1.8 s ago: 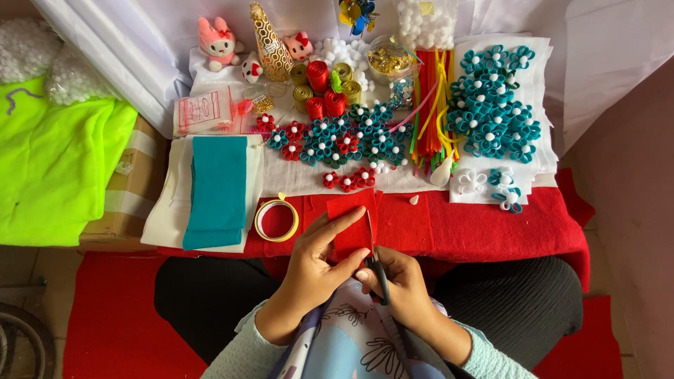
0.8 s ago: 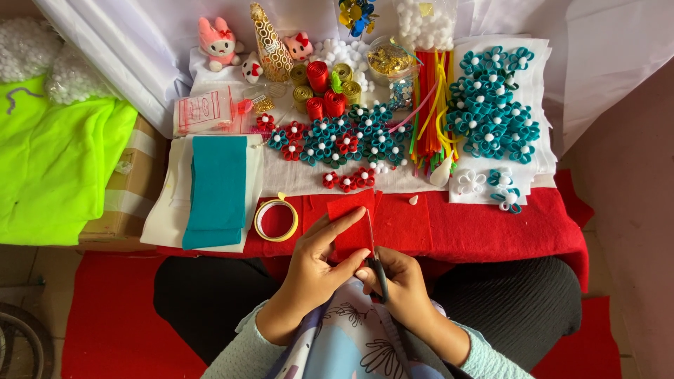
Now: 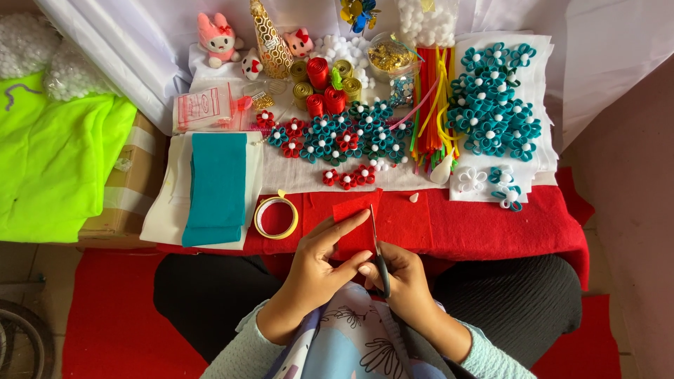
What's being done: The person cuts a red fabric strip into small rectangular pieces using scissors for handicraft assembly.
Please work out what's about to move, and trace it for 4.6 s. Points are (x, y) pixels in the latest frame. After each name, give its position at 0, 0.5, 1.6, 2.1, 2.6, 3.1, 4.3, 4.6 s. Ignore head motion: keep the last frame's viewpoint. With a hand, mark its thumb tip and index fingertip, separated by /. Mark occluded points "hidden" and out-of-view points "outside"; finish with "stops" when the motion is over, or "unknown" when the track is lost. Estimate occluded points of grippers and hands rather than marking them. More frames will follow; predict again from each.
black-handled scissors: (380, 258) (371, 262) (371, 266) (373, 264) (372, 243) (383, 228) (370, 255) (368, 271)
red fabric rectangle: (354, 225) (344, 227) (346, 229) (347, 229) (348, 227) (353, 222) (325, 194) (335, 205)
left hand: (364, 259)/(366, 213) (353, 231)/(349, 206) (353, 228)/(358, 213) (358, 230)/(360, 222) (357, 211)/(357, 214) (355, 197)/(352, 198) (336, 220)/(336, 189) (342, 229)/(337, 203)
right hand: (360, 270)/(364, 268) (352, 278)/(363, 277) (351, 278)/(359, 279) (353, 276)/(358, 276) (360, 247)/(362, 265) (373, 226)/(373, 248) (357, 274)/(354, 265) (354, 289)/(352, 274)

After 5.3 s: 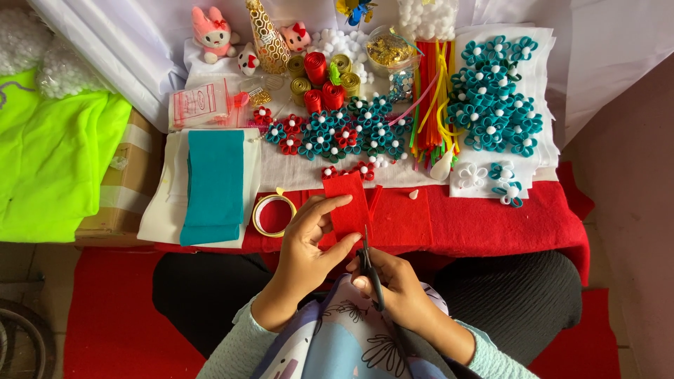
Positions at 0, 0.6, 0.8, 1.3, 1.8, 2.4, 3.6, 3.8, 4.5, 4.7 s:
black-handled scissors: (370, 267) (370, 266) (369, 265) (369, 263) (370, 263) (372, 262) (375, 255) stops
red fabric rectangle: (347, 206) (346, 206) (347, 207) (346, 206) (345, 206) (351, 210) (355, 217) stops
left hand: (357, 239)/(348, 198) (356, 239)/(349, 198) (356, 239)/(349, 198) (357, 239)/(348, 195) (356, 239)/(347, 196) (359, 244)/(352, 202) (362, 250)/(359, 206) (362, 251)/(359, 205) (368, 255)/(365, 208) (368, 255)/(365, 208)
right hand: (352, 284)/(351, 272) (351, 284)/(354, 277) (352, 283)/(356, 281) (353, 282)/(361, 284) (352, 281)/(361, 284) (357, 279)/(361, 282) (359, 271)/(362, 272) (358, 271)/(361, 272) (361, 267)/(361, 267) (361, 266)/(360, 266)

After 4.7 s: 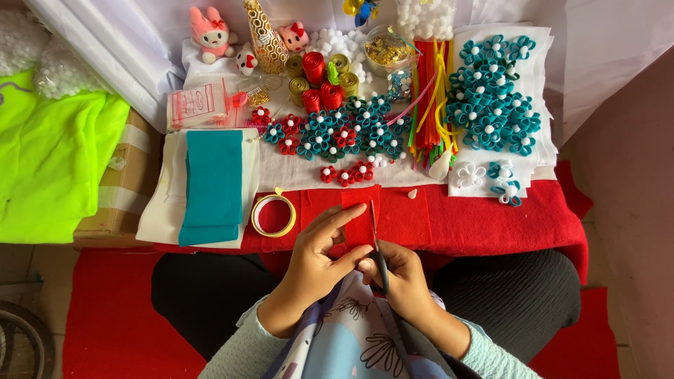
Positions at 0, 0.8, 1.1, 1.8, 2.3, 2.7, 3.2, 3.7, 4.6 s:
left hand: (367, 254)/(364, 207) (368, 255)/(365, 208) (369, 257)/(367, 210) (363, 243)/(364, 204) (363, 244)/(363, 203) (362, 244)/(362, 203) (363, 244)/(363, 205) (364, 245)/(353, 194) (361, 217)/(367, 211)
right hand: (361, 265)/(360, 265) (363, 264)/(363, 267) (364, 261)/(364, 263) (358, 266)/(360, 267) (358, 266)/(358, 266) (358, 265)/(360, 266) (358, 266)/(360, 266) (358, 261)/(360, 261) (357, 246)/(359, 262)

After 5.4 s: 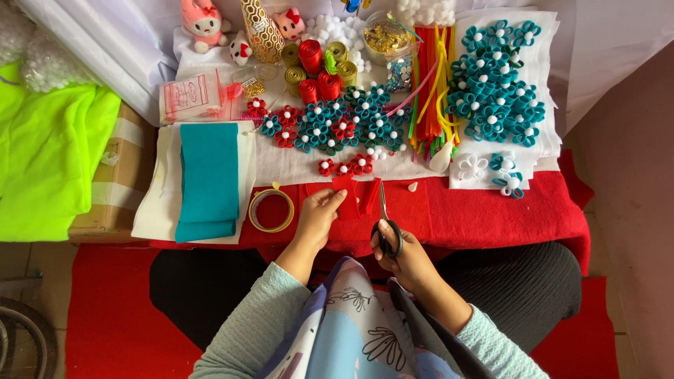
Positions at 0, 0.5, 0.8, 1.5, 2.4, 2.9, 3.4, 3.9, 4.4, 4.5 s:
black-handled scissors: (385, 222) (386, 224) (390, 224) (429, 228) (384, 272) (416, 243) (421, 250) (423, 254) stops
red fabric rectangle: (344, 197) (327, 197) (314, 204) stops
thin red fabric strip: hidden (322, 195) (308, 179) (367, 236) (358, 245) (347, 249) (358, 256) stops
left hand: (347, 192)/(345, 199) (330, 201)/(327, 194) (313, 197)/(309, 179) (362, 241)/(361, 227) (369, 255)/(366, 242) (353, 241)/(360, 230) (354, 253)/(348, 250) (354, 256)/(349, 236) (355, 257)/(356, 242) (351, 256)/(355, 243)
right hand: (383, 220)/(373, 243) (383, 222)/(372, 244) (378, 229)/(373, 233) (387, 233)/(403, 223) (371, 238)/(369, 243) (370, 247)/(379, 224) (379, 257)/(386, 235) stops

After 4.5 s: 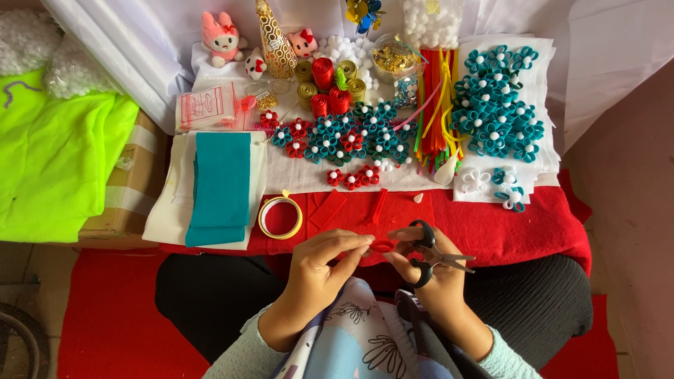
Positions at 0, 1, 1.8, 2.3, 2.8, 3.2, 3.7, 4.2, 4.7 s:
black-handled scissors: (433, 256) (388, 266) (432, 237) (434, 238) (431, 230) (434, 216) (443, 229) (428, 247) (417, 245)
thin red fabric strip: (380, 246) (368, 232) (363, 205) stops
thin red fabric strip: (374, 206) (374, 206) (374, 206) (374, 206) (363, 198) (378, 216) (375, 224) (375, 227) (380, 227)
left hand: (364, 253)/(369, 240) (351, 237)/(352, 226) (352, 205)/(352, 201) (371, 212)/(363, 199) (356, 207)/(354, 206) (366, 226)/(363, 233) (351, 222)/(351, 216) (357, 223)/(364, 225) (361, 238)/(370, 226)
right hand: (388, 261)/(397, 238) (391, 296)/(364, 281) (426, 242)/(406, 253) (429, 243)/(409, 254) (422, 234)/(405, 230) (395, 221)/(407, 206) (395, 234)/(410, 216) (384, 239)/(397, 227) (387, 244)/(396, 225)

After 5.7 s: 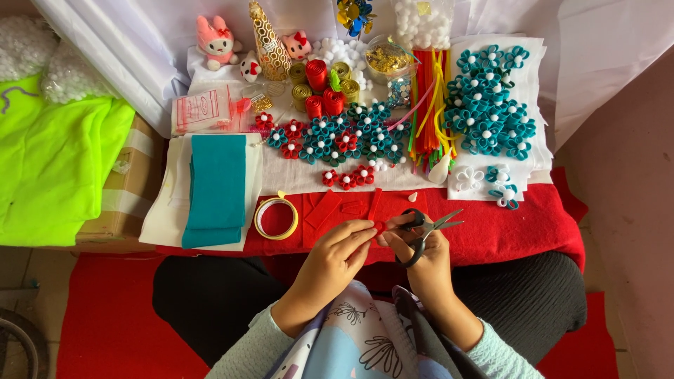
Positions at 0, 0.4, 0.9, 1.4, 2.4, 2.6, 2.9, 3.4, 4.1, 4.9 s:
black-handled scissors: (424, 231) (428, 228) (426, 229) (426, 227) (383, 257) (383, 254) (402, 247) (418, 238) (422, 239) (408, 235)
thin red fabric strip: (379, 226) (376, 229) (373, 237) (373, 233) (365, 220) (364, 218) (353, 210) (354, 206) hidden hidden
thin red fabric strip: (375, 204) (375, 204) (375, 204) (375, 204) (375, 204) (375, 204) (375, 204) (375, 204) (374, 203) (368, 223)
left hand: (371, 240)/(379, 230) (368, 238)/(370, 236) (367, 239)/(367, 240) (363, 238)/(364, 238) (350, 232)/(348, 220) (349, 227)/(348, 218) (343, 214)/(343, 208) (352, 216)/(348, 191) (358, 195)/(358, 193) (364, 216)/(360, 206)
right hand: (385, 235)/(392, 223) (385, 235)/(397, 219) (383, 236)/(394, 218) (389, 233)/(397, 218) (388, 270)/(365, 284) (386, 268)/(368, 283) (399, 261)/(382, 274) (415, 243)/(395, 261) (386, 253)/(397, 227) (376, 246)/(382, 235)

